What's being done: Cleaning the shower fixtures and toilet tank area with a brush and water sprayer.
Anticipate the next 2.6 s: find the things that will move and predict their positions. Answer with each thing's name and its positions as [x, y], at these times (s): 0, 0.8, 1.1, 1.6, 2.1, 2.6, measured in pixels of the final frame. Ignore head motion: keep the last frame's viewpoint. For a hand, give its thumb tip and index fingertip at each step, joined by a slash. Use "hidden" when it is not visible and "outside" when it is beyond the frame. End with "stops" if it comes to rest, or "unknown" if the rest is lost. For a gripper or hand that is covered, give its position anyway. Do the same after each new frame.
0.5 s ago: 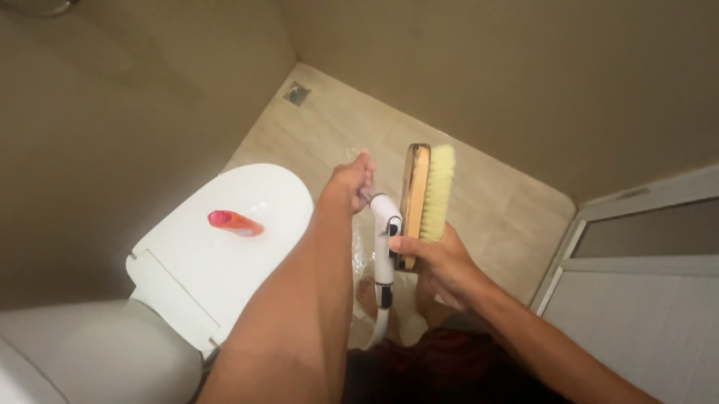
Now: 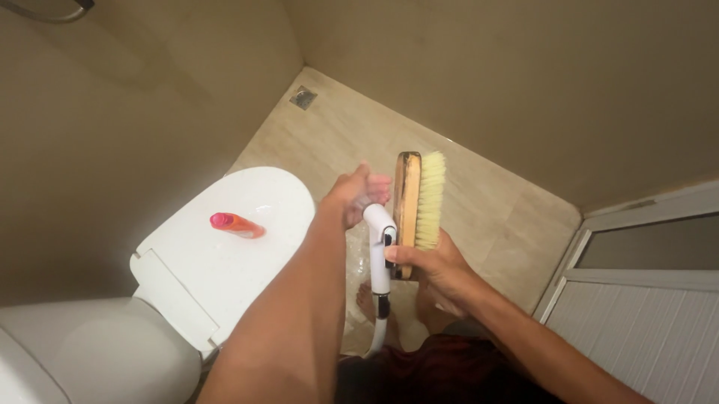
wooden scrub brush with yellow bristles: [417, 210] [404, 207] [426, 191] [410, 139] [415, 146] [437, 146]
white handheld bidet sprayer: [381, 254] [366, 243] [325, 259] [400, 214] [438, 186] [412, 206]
left hand: [366, 164]/[386, 181] [388, 230]/[385, 232] [347, 245]/[341, 258] [412, 171]/[425, 195] [444, 137]/[458, 165] [422, 160]/[442, 183]
right hand: [389, 251]/[387, 224] [387, 241]/[377, 230] [406, 215]/[405, 209] [416, 163]/[422, 165] [446, 165]/[430, 121] [438, 135]/[443, 138]

